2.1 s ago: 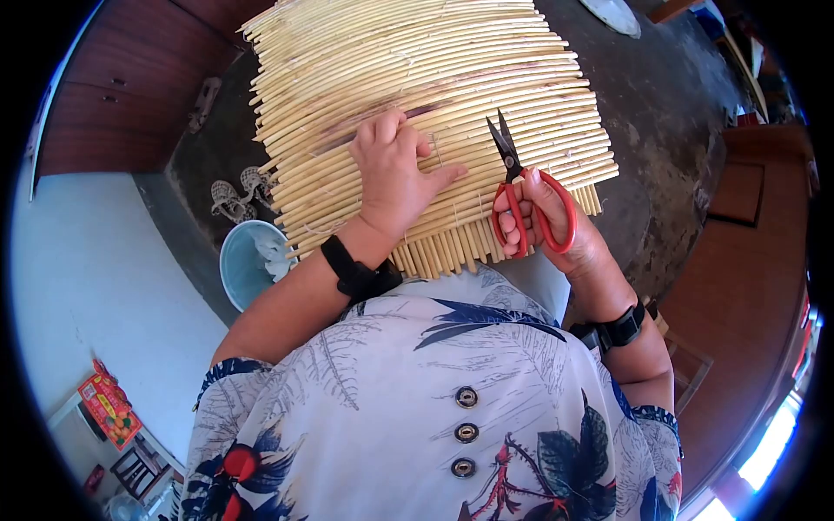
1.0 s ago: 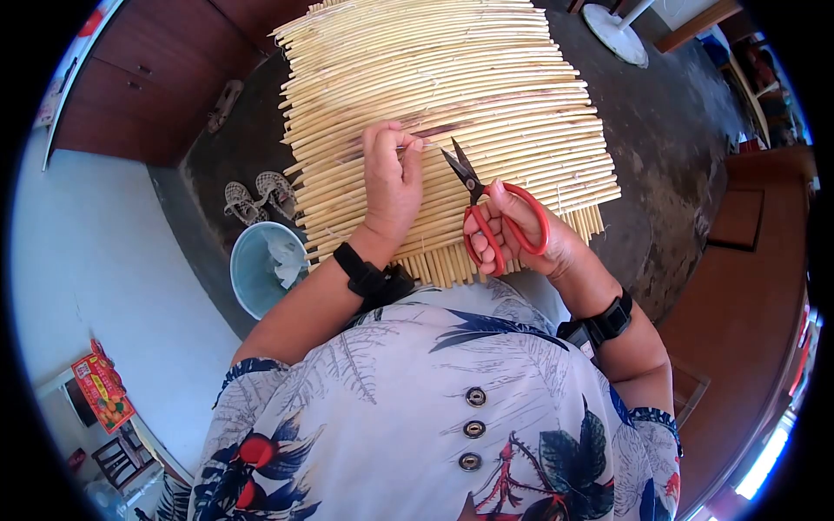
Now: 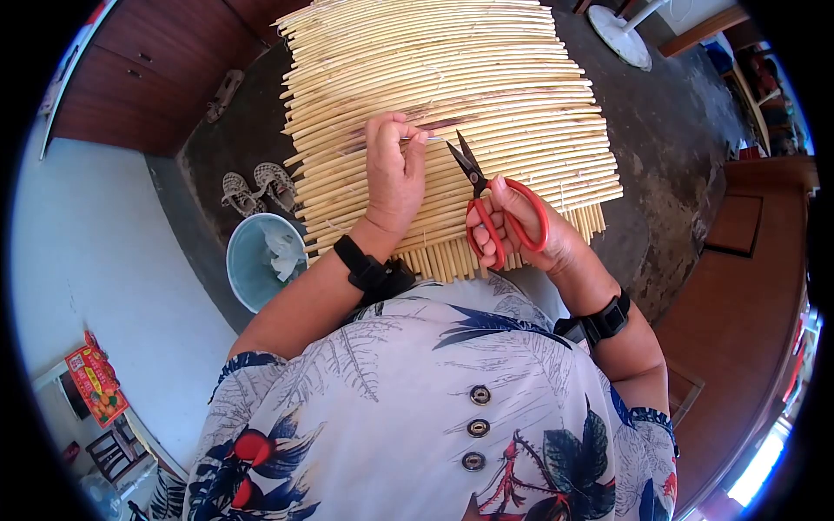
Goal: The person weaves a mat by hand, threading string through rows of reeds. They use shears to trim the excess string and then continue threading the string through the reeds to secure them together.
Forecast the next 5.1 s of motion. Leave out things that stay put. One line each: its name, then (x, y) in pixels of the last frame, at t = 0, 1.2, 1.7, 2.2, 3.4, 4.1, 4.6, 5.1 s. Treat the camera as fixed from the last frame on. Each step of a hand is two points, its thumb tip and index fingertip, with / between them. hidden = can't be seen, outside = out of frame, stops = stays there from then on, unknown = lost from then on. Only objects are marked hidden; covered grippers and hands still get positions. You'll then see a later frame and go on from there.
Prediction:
red-handled shears: (480, 185) (489, 181) (484, 165) (485, 174) (665, 171) (613, 385) (610, 378) hidden
thin white string: (433, 138) (429, 139) (433, 137) (450, 141) (450, 145) (444, 144) (452, 148) (498, 208)
left hand: (417, 129)/(414, 129) (427, 140)/(420, 140) (428, 141)/(422, 138) (446, 141)/(440, 141) (441, 138)/(440, 139) (418, 123)/(421, 127) (427, 127)/(430, 128) (488, 190)/(482, 184)
right hand: (499, 166)/(471, 219) (477, 181)/(493, 214) (469, 164)/(487, 195) (470, 176)/(488, 205) (646, 169)/(637, 190) (609, 375)/(604, 382) (607, 371)/(606, 379) (522, 200)/(501, 205)

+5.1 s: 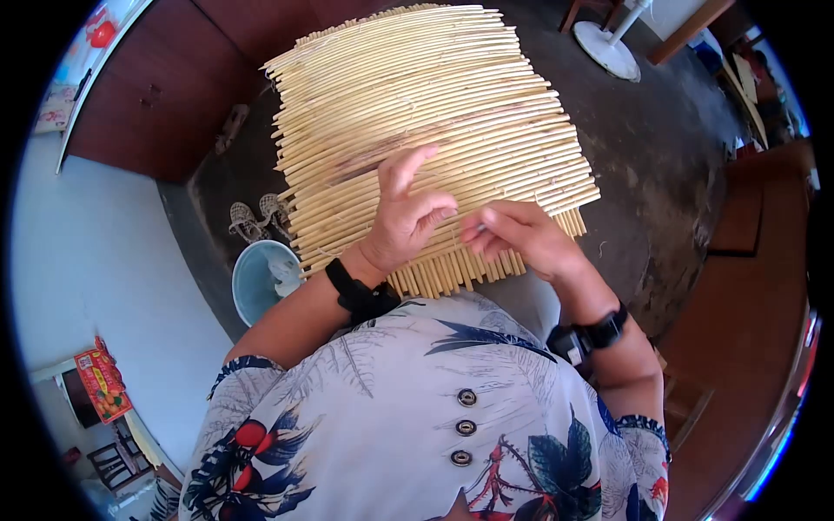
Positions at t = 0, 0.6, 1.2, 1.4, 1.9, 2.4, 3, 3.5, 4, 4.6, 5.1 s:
thin white string: (467, 220) (459, 212) (434, 177) (433, 172) (433, 173) (432, 171) (427, 169) (428, 167) (434, 168) stops
left hand: (455, 204)/(450, 199) (455, 213)/(456, 190) (425, 175)/(422, 168) (430, 169)/(425, 165) (428, 168)/(421, 165) (425, 166)/(421, 163) (426, 171)/(420, 159) (432, 177)/(426, 165) stops
right hand: (487, 210)/(471, 218) (453, 187)/(444, 197) (477, 173)/(477, 177) (509, 178)/(505, 170) (507, 182)/(515, 176) (535, 338)/(514, 310) (435, 168)/(437, 161) (434, 160)/(447, 165) (441, 160)/(446, 161) (438, 160)/(449, 165) (443, 159)/(444, 157)

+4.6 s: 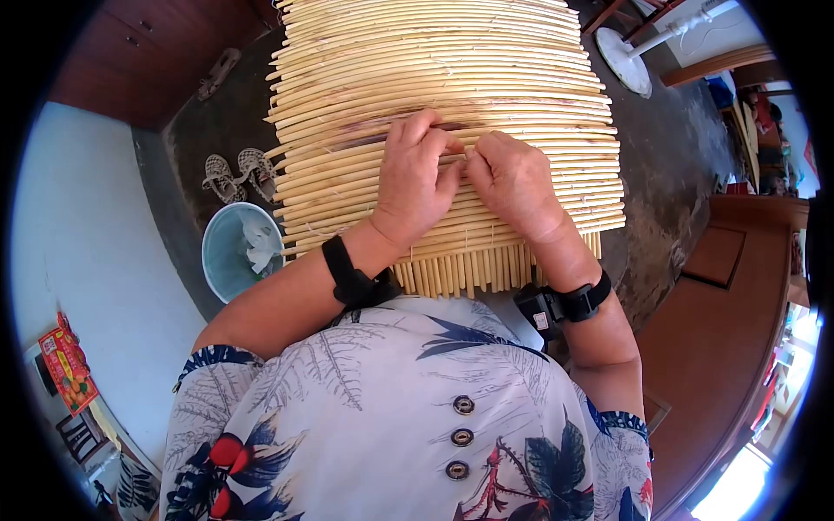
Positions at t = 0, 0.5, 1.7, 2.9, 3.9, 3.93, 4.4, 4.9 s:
metal sewing needle: hidden hidden hidden (535, 202) (473, 176) stops
left hand: (455, 160)/(455, 146) (460, 160)/(459, 150) (446, 156)/(452, 146) (434, 179)/(468, 159) stops
right hand: (471, 148)/(483, 157) (480, 151)/(481, 149) (471, 152)/(482, 154) (542, 214)/(551, 214) (479, 183)/(482, 181) stops

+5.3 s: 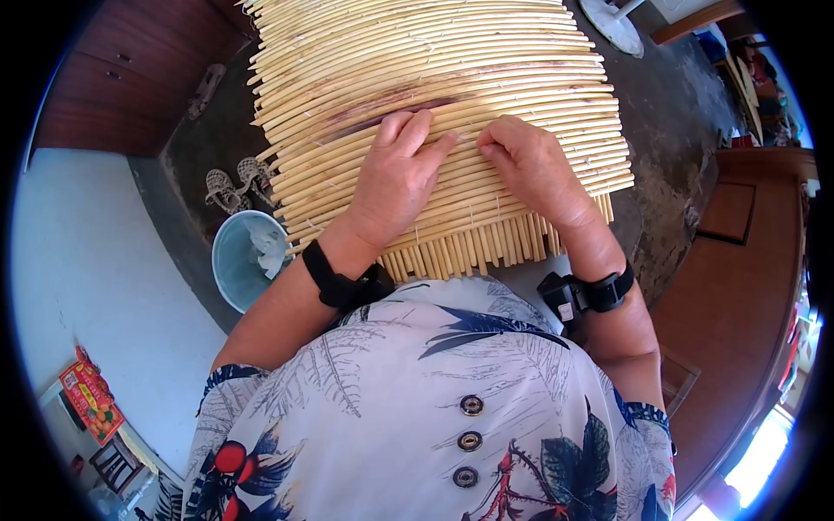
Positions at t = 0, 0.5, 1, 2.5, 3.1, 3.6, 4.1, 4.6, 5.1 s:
metal sewing needle: (477, 143) (472, 124) (477, 119) (475, 128) (475, 136) (474, 144) stops
right hand: (486, 141)/(489, 141) (492, 121)/(486, 113) (497, 112)/(494, 106) (499, 137)/(497, 125) (513, 113)/(508, 103) (487, 150)/(490, 149) stops

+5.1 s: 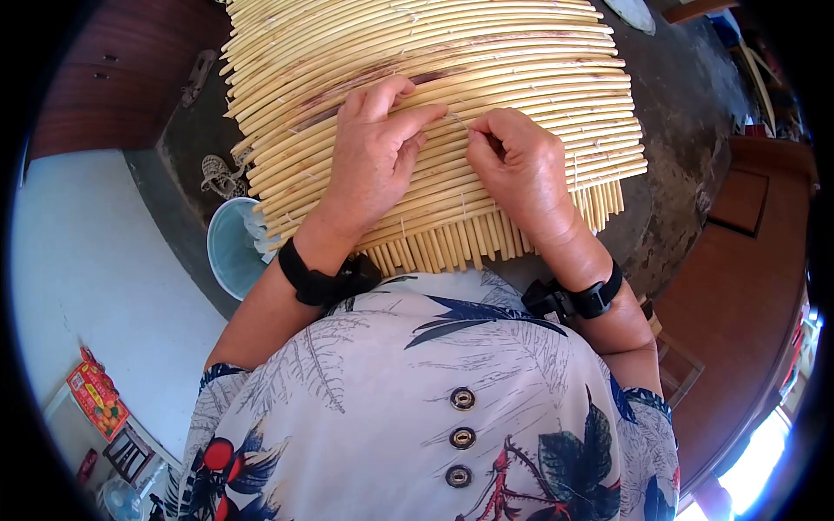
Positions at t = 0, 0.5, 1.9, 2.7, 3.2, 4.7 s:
metal sewing needle: (463, 125) hidden (467, 98) (466, 102) (468, 102) hidden
left hand: (412, 133)/(443, 104) (410, 132)/(445, 105) (411, 134)/(447, 108) (418, 133)/(444, 101) (435, 150)/(448, 121) (438, 152)/(449, 119)
right hand: (476, 129)/(482, 134) (466, 142)/(474, 150) (475, 88)/(478, 80) (493, 107)/(491, 95) (488, 97)/(491, 89) (499, 110)/(502, 102)

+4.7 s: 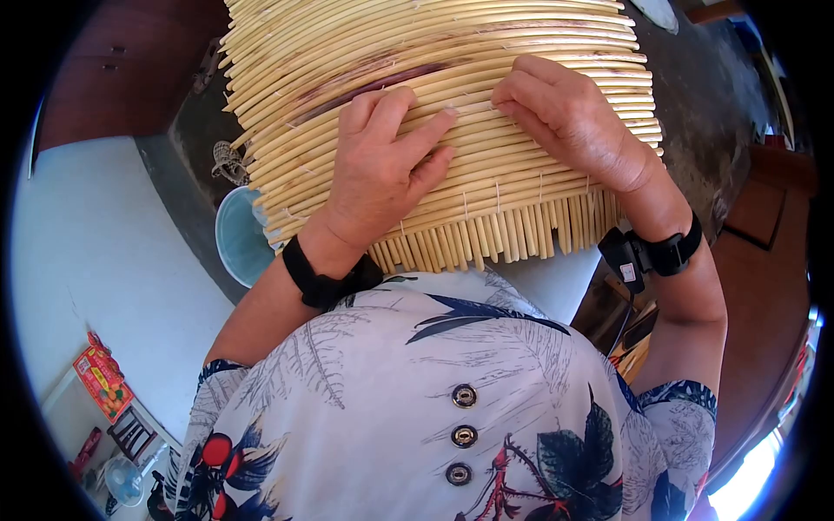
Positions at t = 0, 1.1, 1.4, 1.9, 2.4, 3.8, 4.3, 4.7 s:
left hand: (440, 150)/(451, 114) (440, 148)/(445, 116) (439, 148)/(445, 114) (441, 152)/(448, 116) (437, 150)/(446, 114) (435, 145)/(439, 115) (435, 133)/(428, 100) (442, 115)/(438, 105)
right hand: (505, 106)/(508, 97) (490, 90)/(495, 85) (494, 84)/(479, 72) unknown

